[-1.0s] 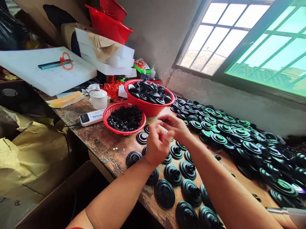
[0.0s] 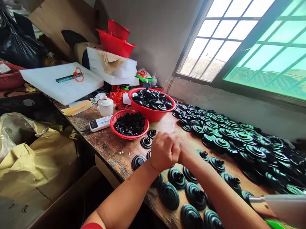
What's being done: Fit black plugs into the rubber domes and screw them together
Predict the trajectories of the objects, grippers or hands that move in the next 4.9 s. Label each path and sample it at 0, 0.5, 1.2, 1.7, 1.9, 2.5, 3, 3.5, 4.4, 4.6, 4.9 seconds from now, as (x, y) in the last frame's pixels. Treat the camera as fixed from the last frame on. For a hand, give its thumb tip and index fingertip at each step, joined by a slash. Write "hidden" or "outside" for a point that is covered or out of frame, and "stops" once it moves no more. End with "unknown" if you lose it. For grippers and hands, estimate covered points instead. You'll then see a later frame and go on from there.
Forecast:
handful of black plugs: hidden hidden hidden (154, 151) (171, 221) (154, 217) (149, 216) (149, 215) (153, 221) (153, 222) (150, 209)
small black plug: hidden hidden hidden hidden (184, 208) (194, 209) (171, 195) (172, 193) hidden hidden hidden
left hand: (180, 144)/(183, 137) (146, 120)/(143, 115) (137, 125)/(136, 120) (165, 142)/(160, 142) (182, 200)/(179, 203) (164, 197)/(165, 199) (157, 194)/(160, 198) (158, 194)/(160, 199) (160, 190)/(167, 201) (161, 190)/(169, 204) (154, 181)/(164, 192)

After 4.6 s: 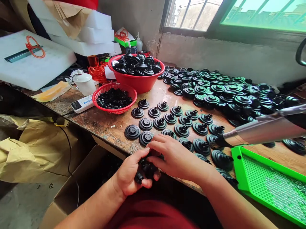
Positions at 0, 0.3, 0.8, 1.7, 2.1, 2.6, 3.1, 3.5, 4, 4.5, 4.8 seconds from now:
handful of black plugs: (145, 170) (143, 163) (137, 159) (138, 161) (138, 160) (139, 158) stops
left hand: (151, 147)/(158, 156) (144, 143)/(154, 148) (139, 145)/(146, 146) (139, 146)/(147, 148) (140, 146)/(147, 147) (140, 144)/(147, 143) stops
right hand: (150, 155)/(150, 155) (152, 138)/(148, 136) (147, 136)/(150, 137) (146, 137)/(149, 138) (144, 135)/(150, 137) (148, 139)/(150, 139) (152, 138)/(149, 135) (149, 136)/(150, 135) (146, 136)/(151, 136) (147, 136)/(151, 135) (145, 137)/(154, 136)

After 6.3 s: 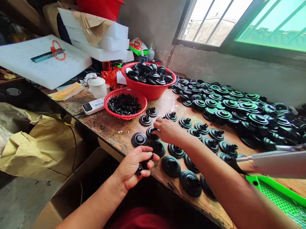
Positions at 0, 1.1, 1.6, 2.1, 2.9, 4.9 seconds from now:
electric screwdriver: (275, 164) (275, 164) (275, 164) outside hidden hidden
handful of black plugs: (143, 166) (116, 93) hidden hidden hidden hidden
black rubber dome: (240, 186) (240, 186) (240, 186) (240, 186) outside outside
small black plug: (155, 130) (147, 125) stops
left hand: (153, 153)/(150, 149) (122, 90)/(122, 91) (131, 103)/(130, 99) (207, 198)/(226, 185) (254, 228)/outside outside/(262, 226)
right hand: (153, 131)/(155, 130) (138, 139)/(141, 137) (132, 143)/(142, 135) unknown

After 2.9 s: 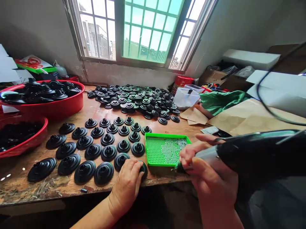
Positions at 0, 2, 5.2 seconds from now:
electric screwdriver: (237, 156) (212, 164) hidden
black rubber dome: (141, 170) (141, 171) (115, 202)
left hand: (140, 172)/(146, 165) (142, 173)/(143, 166) (117, 204)/(118, 197)
right hand: (189, 155)/(196, 140) (177, 153)/(182, 136) unknown

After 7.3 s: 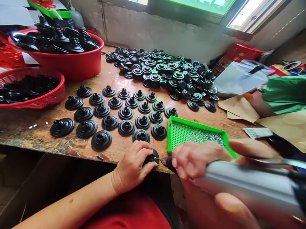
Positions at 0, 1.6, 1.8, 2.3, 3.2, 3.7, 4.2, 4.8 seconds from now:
electric screwdriver: (258, 188) outside outside (290, 167) (285, 163) (257, 161) (215, 156) (207, 156)
black rubber dome: (141, 137) (141, 137) (142, 139) (149, 152) (148, 152) (149, 152) stops
right hand: (223, 204)/(233, 146) (244, 153)/(267, 133) (236, 152)/(261, 135) (235, 154)/(257, 138) (241, 154)/(258, 136) unknown

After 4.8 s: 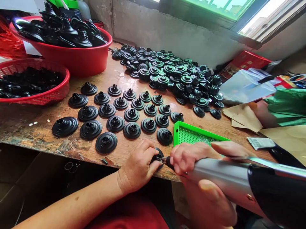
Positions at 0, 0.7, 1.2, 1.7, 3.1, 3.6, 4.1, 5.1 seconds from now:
electric screwdriver: (244, 183) (238, 167) outside outside (251, 182) (254, 180) (258, 177) (298, 158)
black rubber dome: (106, 142) (106, 142) (106, 142) (108, 144) (151, 161) (150, 159) (148, 161) hidden
black rubber dome: (132, 130) (132, 130) (132, 130) (132, 130) (132, 130) (132, 130) (132, 130) (156, 155)
small black plug: (105, 140) (105, 140) (105, 140) (106, 141) (152, 159) (151, 158) (148, 160) hidden
right hand: (205, 184)/(207, 149) (189, 162)/(190, 151) (285, 174)/outside (246, 159)/(272, 148) (194, 174)/(205, 141) unknown

